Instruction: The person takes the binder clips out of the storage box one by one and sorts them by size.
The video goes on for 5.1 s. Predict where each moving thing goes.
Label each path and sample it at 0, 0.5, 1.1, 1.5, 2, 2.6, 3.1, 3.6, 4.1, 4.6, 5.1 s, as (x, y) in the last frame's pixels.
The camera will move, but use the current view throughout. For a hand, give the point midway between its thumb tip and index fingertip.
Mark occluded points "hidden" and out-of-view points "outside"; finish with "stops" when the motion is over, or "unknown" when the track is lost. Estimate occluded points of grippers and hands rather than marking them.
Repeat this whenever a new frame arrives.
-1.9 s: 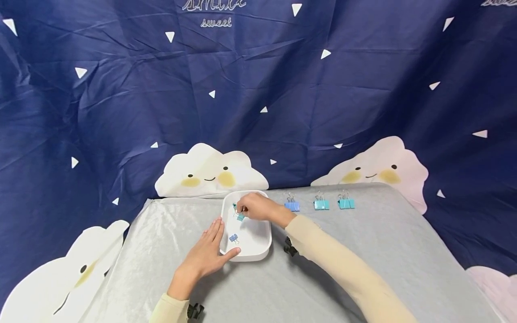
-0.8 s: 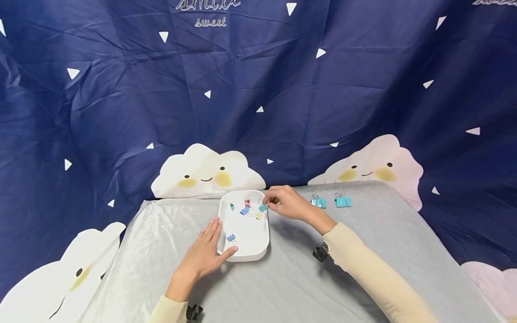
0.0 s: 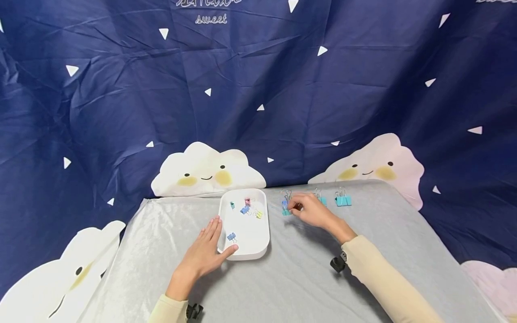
right hand: (295, 210) (300, 217) (300, 216) (300, 216) (302, 213) (287, 201) (263, 196) (251, 195) (246, 205) (252, 214) (251, 208)

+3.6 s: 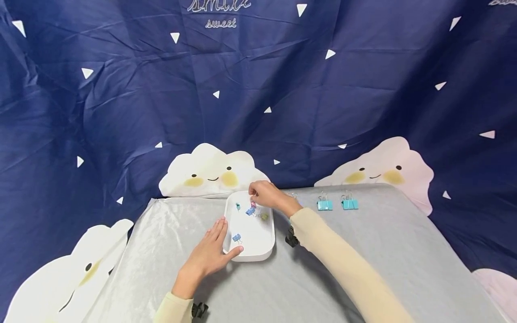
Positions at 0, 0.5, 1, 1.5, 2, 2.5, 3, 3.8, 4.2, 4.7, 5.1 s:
pink binder clip: (253, 204) (252, 205) (250, 207) (249, 208) (248, 209) (251, 205) (257, 200) (284, 198) (305, 202) (323, 212) (328, 218)
right hand: (257, 197) (252, 206) (258, 216) (257, 210) (254, 209) (256, 202) (263, 198) (291, 196) (313, 200) (332, 211) (336, 217)

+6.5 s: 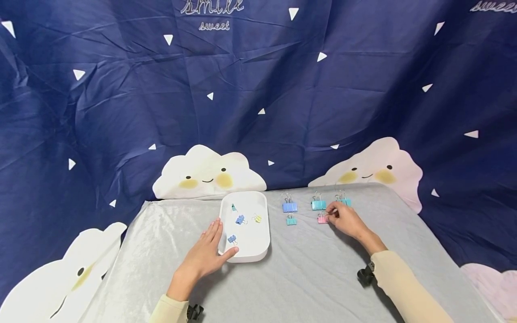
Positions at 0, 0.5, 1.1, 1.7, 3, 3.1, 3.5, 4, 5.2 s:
right hand: (333, 214) (315, 205) (286, 204) (260, 201) (245, 220) (247, 221) (250, 222) (249, 219) (248, 212)

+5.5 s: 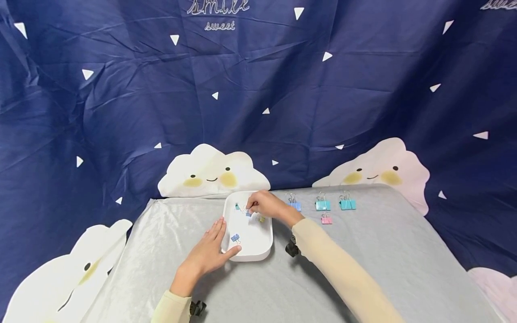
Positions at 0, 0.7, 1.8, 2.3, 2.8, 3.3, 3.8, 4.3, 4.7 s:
medium blue binder clip: (249, 214) (269, 205) (315, 200) (327, 203) (341, 207) (348, 212) (350, 218) stops
right hand: (254, 210) (276, 200) (324, 197) (338, 200) (350, 205) (357, 210) (360, 216) stops

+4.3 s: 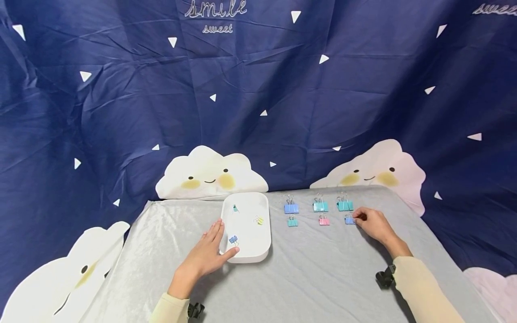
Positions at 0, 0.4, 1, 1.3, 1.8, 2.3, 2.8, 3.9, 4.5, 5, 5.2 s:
right hand: (360, 219) (360, 219) (361, 217) (361, 213) (338, 203) (302, 198) (262, 205) (239, 241) (248, 244) (246, 236) (245, 235)

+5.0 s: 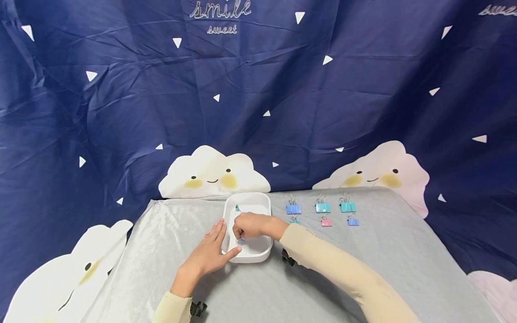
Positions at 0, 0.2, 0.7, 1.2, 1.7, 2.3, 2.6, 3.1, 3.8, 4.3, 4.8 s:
small blue binder clip: (241, 238) (241, 239) (243, 231) (252, 223) (268, 221) (288, 227) (294, 230) (298, 238) stops
right hand: (248, 236) (247, 235) (250, 227) (258, 221) (275, 219) (297, 225) (303, 230) (306, 237) (305, 239) (305, 236) (305, 226)

